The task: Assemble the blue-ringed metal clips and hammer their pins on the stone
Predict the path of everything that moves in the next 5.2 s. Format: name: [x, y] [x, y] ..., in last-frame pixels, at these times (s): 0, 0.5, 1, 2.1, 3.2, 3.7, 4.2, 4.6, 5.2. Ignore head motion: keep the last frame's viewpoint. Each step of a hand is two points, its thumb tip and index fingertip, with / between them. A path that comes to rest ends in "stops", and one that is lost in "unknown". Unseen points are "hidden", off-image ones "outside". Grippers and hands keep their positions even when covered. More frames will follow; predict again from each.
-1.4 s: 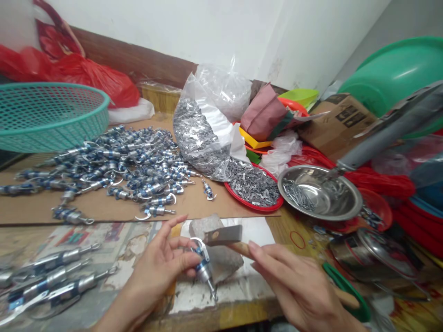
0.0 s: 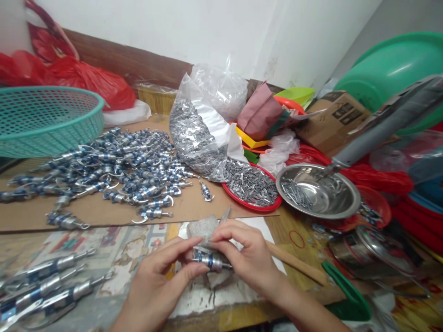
blue-ringed metal clip: [211, 263] [208, 263] [206, 267] [201, 275] stops
left hand: [204, 261]/[204, 240] [204, 263]/[213, 257] [198, 255]/[202, 263] [200, 258]/[189, 222] [200, 257]/[192, 221] [200, 256]/[192, 223] [200, 257]/[190, 224] [200, 257]/[190, 224] [201, 258]/[194, 228]
right hand: [215, 239]/[209, 248] [209, 262]/[218, 253] [224, 267]/[205, 265] [256, 189]/[254, 186] [209, 258]/[203, 246] [203, 253]/[200, 238] [244, 222]/[242, 216] [268, 258]/[257, 240] [255, 249]/[237, 230]

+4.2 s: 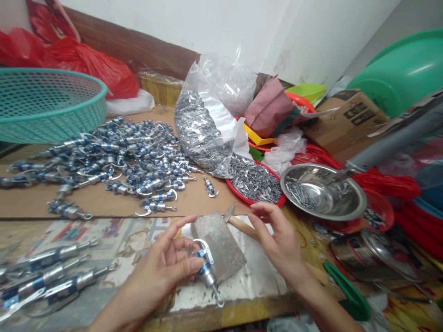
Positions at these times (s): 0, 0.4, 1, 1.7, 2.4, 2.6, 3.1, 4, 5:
blue-ringed metal clip: [207, 271] [207, 271] [206, 271] [218, 264] [217, 259] [219, 264] [217, 262] [206, 271] [207, 271]
left hand: [206, 254]/[194, 219] [205, 254]/[193, 219] [207, 254]/[198, 224] [208, 260]/[215, 263] [213, 260]/[224, 250] [211, 259]/[219, 258] [210, 263]/[217, 267] [206, 260]/[196, 221] [205, 260]/[197, 219]
right hand: [250, 220]/[247, 214] [273, 256]/[263, 239] [260, 247]/[242, 227] [251, 188]/[252, 185] [220, 258]/[217, 259] [225, 281]/[219, 261] [233, 282]/[215, 278] [250, 195]/[252, 191] [214, 260]/[207, 264]

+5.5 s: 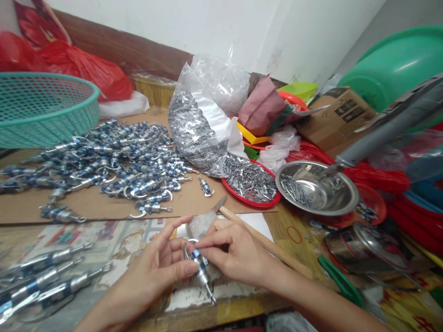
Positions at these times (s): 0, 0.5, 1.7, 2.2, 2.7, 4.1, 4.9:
blue-ringed metal clip: [201, 268] [201, 268] hidden [63, 253] stops
blue-ringed metal clip: [151, 208] [151, 208] [151, 208] [160, 213] [166, 214] [209, 251] [201, 253]
wooden-handled hammer: [264, 242] [266, 236] [267, 237] [273, 249] stops
right hand: [202, 247]/[191, 251] [251, 234]/[245, 225] [254, 231]/[249, 221] [245, 188]/[247, 186] [246, 186]/[247, 185] [210, 261]/[210, 245] [204, 268]/[200, 260]

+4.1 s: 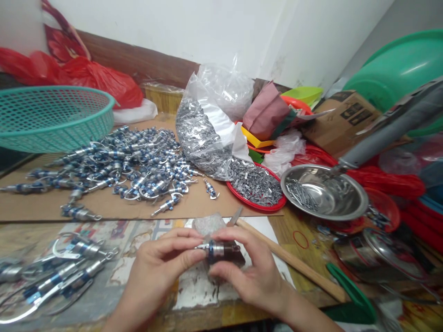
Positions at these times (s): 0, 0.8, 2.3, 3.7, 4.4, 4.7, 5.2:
blue-ringed metal clip: [215, 250] [207, 252] [205, 269] [205, 270] [207, 259] [221, 258] [220, 261]
wooden-handled hammer: [283, 254] [283, 254] [283, 254] [286, 262] [273, 247] [282, 257] [282, 257]
left hand: [203, 251]/[206, 248] [210, 255]/[192, 219] [204, 259]/[199, 215] [205, 260]/[199, 216] [204, 253]/[205, 252] [214, 255]/[218, 257] [214, 260]/[222, 258]
right hand: [216, 260]/[215, 244] [210, 267]/[206, 259] [216, 256]/[201, 263] [280, 268]/[256, 245] [256, 230]/[248, 226] [256, 197]/[253, 193] [254, 195]/[254, 189]

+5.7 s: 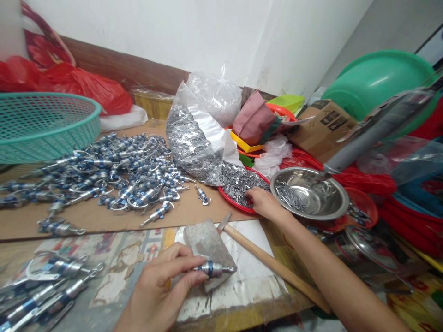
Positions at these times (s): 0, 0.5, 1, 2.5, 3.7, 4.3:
blue-ringed metal clip: [212, 269] [204, 261] [207, 267] [198, 288] [198, 284] [197, 284]
left hand: [203, 271]/[212, 264] [204, 271]/[208, 245] [199, 261]/[205, 261] [188, 268]/[180, 234] [200, 264]/[190, 228] [198, 263]/[190, 230]
right hand: [244, 197]/[244, 193] [211, 261]/[201, 262] [220, 280]/[207, 270] [217, 241]/[209, 246] [201, 264]/[195, 267] [253, 249]/[247, 244]

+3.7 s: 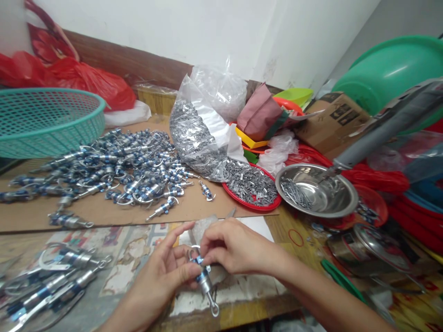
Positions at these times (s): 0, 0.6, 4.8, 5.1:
wooden-handled hammer: [277, 253] [274, 254] [281, 247] [274, 243]
left hand: [205, 259]/[195, 223] [203, 258]/[195, 225] [215, 267]/[197, 232] [212, 267]/[200, 232]
right hand: [206, 259]/[200, 261] [257, 245]/[252, 240] [238, 225]/[231, 225] [253, 191]/[254, 186]

